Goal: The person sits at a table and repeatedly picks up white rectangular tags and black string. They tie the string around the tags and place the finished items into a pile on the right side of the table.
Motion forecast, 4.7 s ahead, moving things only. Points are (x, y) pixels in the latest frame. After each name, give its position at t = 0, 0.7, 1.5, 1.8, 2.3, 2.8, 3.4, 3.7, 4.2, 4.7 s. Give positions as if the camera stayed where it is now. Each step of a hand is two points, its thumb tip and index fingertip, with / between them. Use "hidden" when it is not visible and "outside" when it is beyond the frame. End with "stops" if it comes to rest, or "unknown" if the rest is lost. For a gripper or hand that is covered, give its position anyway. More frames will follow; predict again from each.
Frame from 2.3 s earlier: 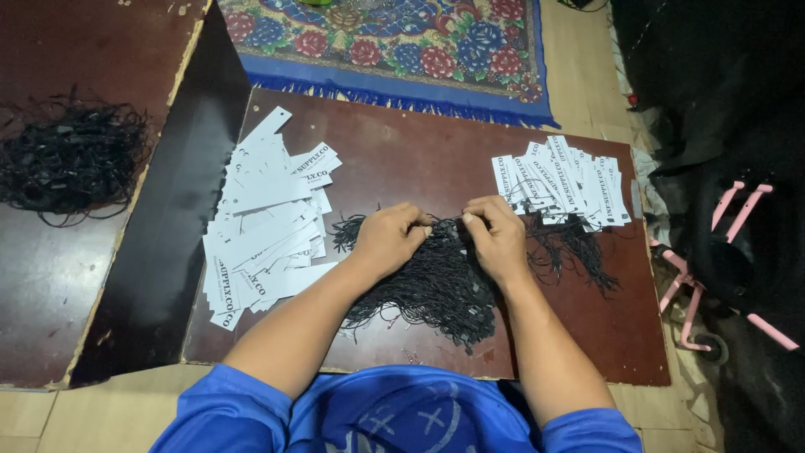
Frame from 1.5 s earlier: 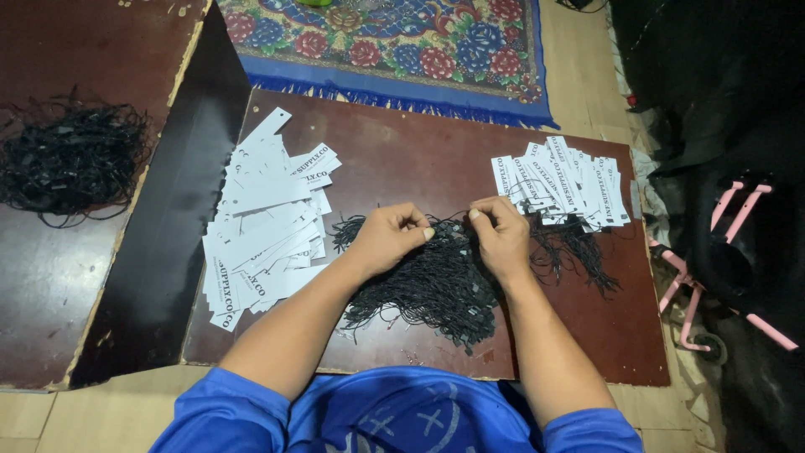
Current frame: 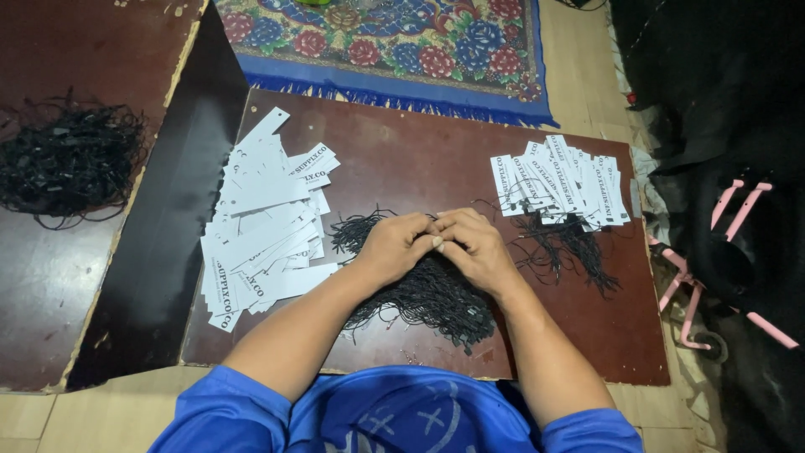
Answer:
black string: (439, 235) (451, 221) (453, 217) (450, 218) (442, 222) (434, 237) (437, 233) (448, 225) stops
left hand: (437, 238)/(435, 239) (428, 229)/(428, 229) (424, 225)/(425, 223) (421, 221)/(426, 217) (424, 226)/(429, 224) (428, 235)/(440, 216) (430, 232)/(439, 216) (406, 204)/(411, 193) (290, 172)/(261, 147) (296, 177)/(283, 176)
right hand: (434, 241)/(436, 244) (468, 214)/(464, 219) (474, 211)/(471, 214) (470, 213)/(467, 214) (455, 223)/(454, 214) (435, 241)/(430, 235) (439, 236)/(438, 240) (450, 225)/(451, 227) stops

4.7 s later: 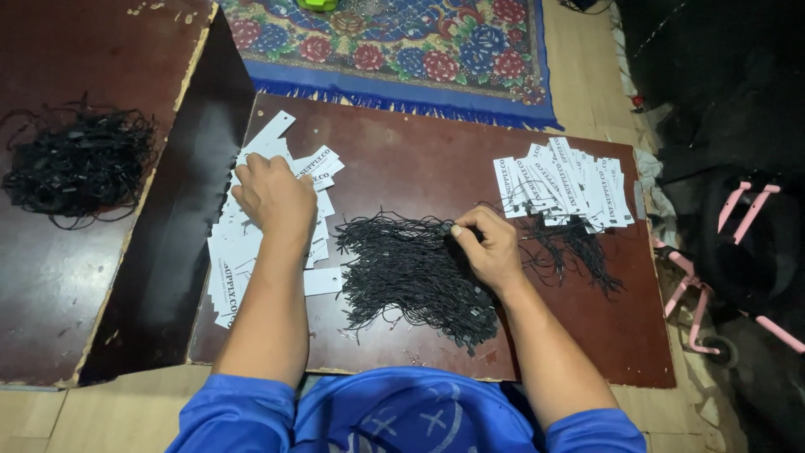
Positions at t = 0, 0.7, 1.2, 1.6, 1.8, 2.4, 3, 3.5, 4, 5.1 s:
white rectangular tag: hidden hidden hidden hidden (283, 184) (326, 191) (334, 203) (354, 191) (383, 203) (418, 212)
left hand: (301, 180)/(289, 179) (295, 189)/(283, 182) (295, 174)/(287, 177) (288, 162)/(287, 170) (290, 161)/(288, 169) (331, 171)/(333, 178) (336, 183)/(338, 167) (335, 165)/(340, 171) (371, 182)/(368, 182) (403, 207)/(394, 203)

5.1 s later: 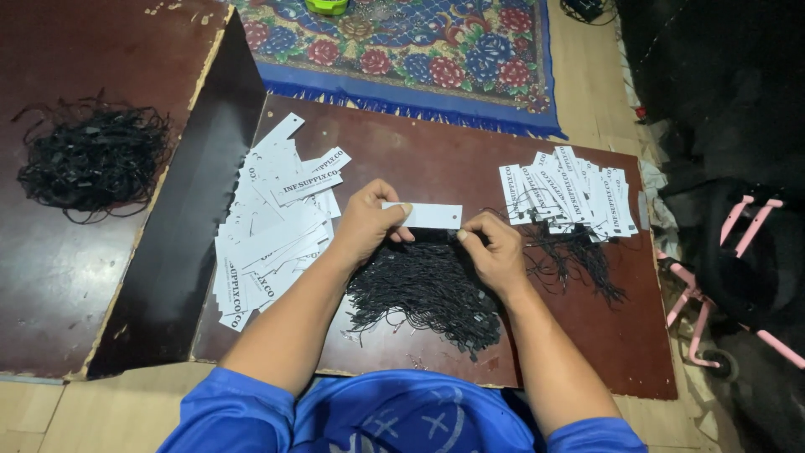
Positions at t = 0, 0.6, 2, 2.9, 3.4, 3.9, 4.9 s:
white rectangular tag: (423, 215) (444, 227) (457, 229) (432, 225) (421, 233) (433, 240) (438, 251)
left hand: (407, 210)/(399, 206) (421, 246)/(421, 237) (441, 254)/(453, 226) (430, 242)/(438, 230) (418, 249)/(433, 227) (440, 244)/(448, 214) (444, 256)/(457, 227)

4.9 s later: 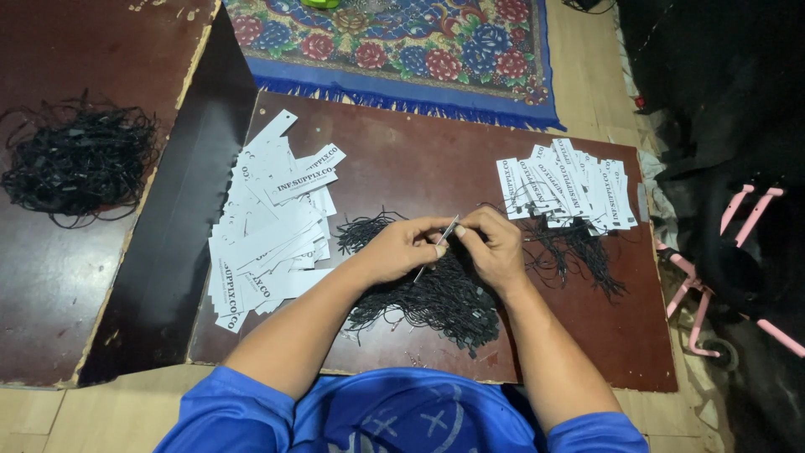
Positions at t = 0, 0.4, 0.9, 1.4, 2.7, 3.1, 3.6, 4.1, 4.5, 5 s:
white rectangular tag: (435, 248) (436, 247) (436, 248) (442, 259) (444, 274) (443, 272) stops
black string: (455, 228) (456, 228) (455, 229) (456, 233) (444, 238) stops
left hand: (441, 253)/(454, 223) (443, 250)/(456, 220) (442, 251)/(454, 223) (439, 246)/(453, 229) (436, 238)/(437, 243) stops
right hand: (457, 227)/(457, 230) (457, 227)/(457, 230) (455, 227)/(455, 230) (456, 230)/(457, 235) (444, 240)/(442, 242) (446, 237)/(442, 238) (444, 239)/(444, 239) (444, 239)/(443, 238) (444, 238)/(441, 235) (442, 244)/(434, 231)

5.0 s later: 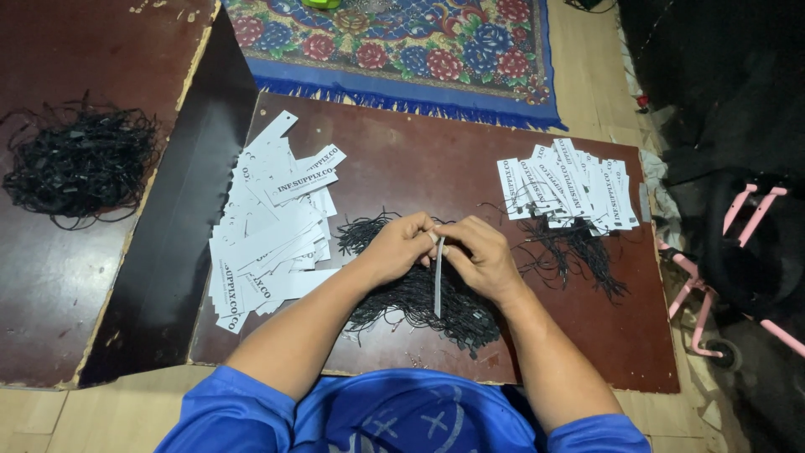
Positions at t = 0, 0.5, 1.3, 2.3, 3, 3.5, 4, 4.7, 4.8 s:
white rectangular tag: (439, 277) (434, 274) (435, 267) (464, 222) (484, 206) (509, 192) (531, 182) (585, 174) (594, 173)
black string: (440, 238) (441, 238) (437, 228) (429, 223) (441, 224) (444, 216) (453, 209) (538, 217) (544, 216)
left hand: (436, 237)/(440, 242) (432, 230)/(436, 236) (425, 215)/(426, 222) (398, 195)/(397, 201) (419, 220)/(418, 226) (404, 212)/(402, 218) (401, 210)/(399, 217) (448, 279)/(463, 262) (450, 285)/(469, 264)
right hand: (443, 244)/(434, 231) (447, 243)/(446, 240) (450, 240)/(452, 239) (455, 234)/(452, 230) (466, 222)/(465, 218) (487, 214)/(485, 211) (508, 206)/(506, 210) (576, 200)/(570, 202) (583, 201)/(577, 202)

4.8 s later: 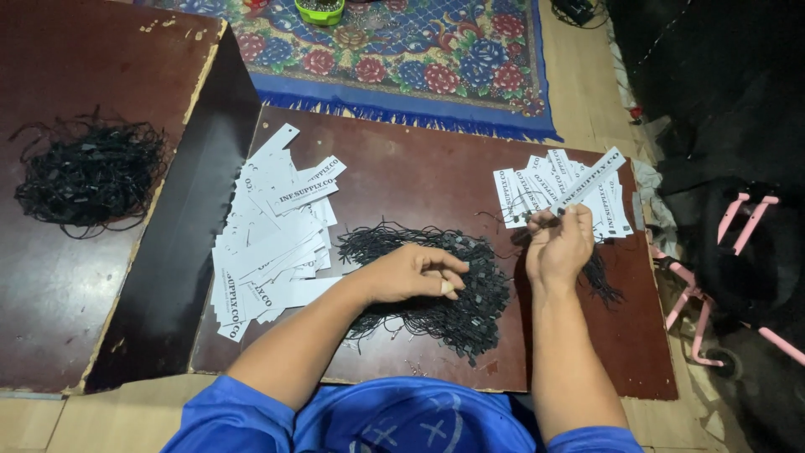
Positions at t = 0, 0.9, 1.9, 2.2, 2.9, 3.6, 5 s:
white rectangular tag: (587, 181) (588, 188) (532, 193) stops
black string: (540, 224) (573, 239) (541, 238) hidden hidden hidden hidden
black string: hidden hidden hidden hidden (442, 230) (442, 237) (454, 218)
left hand: (448, 291)/(467, 271) (409, 222)/(414, 218) (411, 230)/(416, 225) (409, 227)/(415, 222) (422, 235)/(421, 230) (442, 244)/(443, 237) (414, 219)/(418, 218)
right hand: (577, 209)/(572, 210) (598, 215)/(595, 209) (560, 215)/(565, 212) (505, 221)/(502, 215) (461, 236)/(469, 235) (445, 241)/(443, 238) (488, 223)/(487, 220)

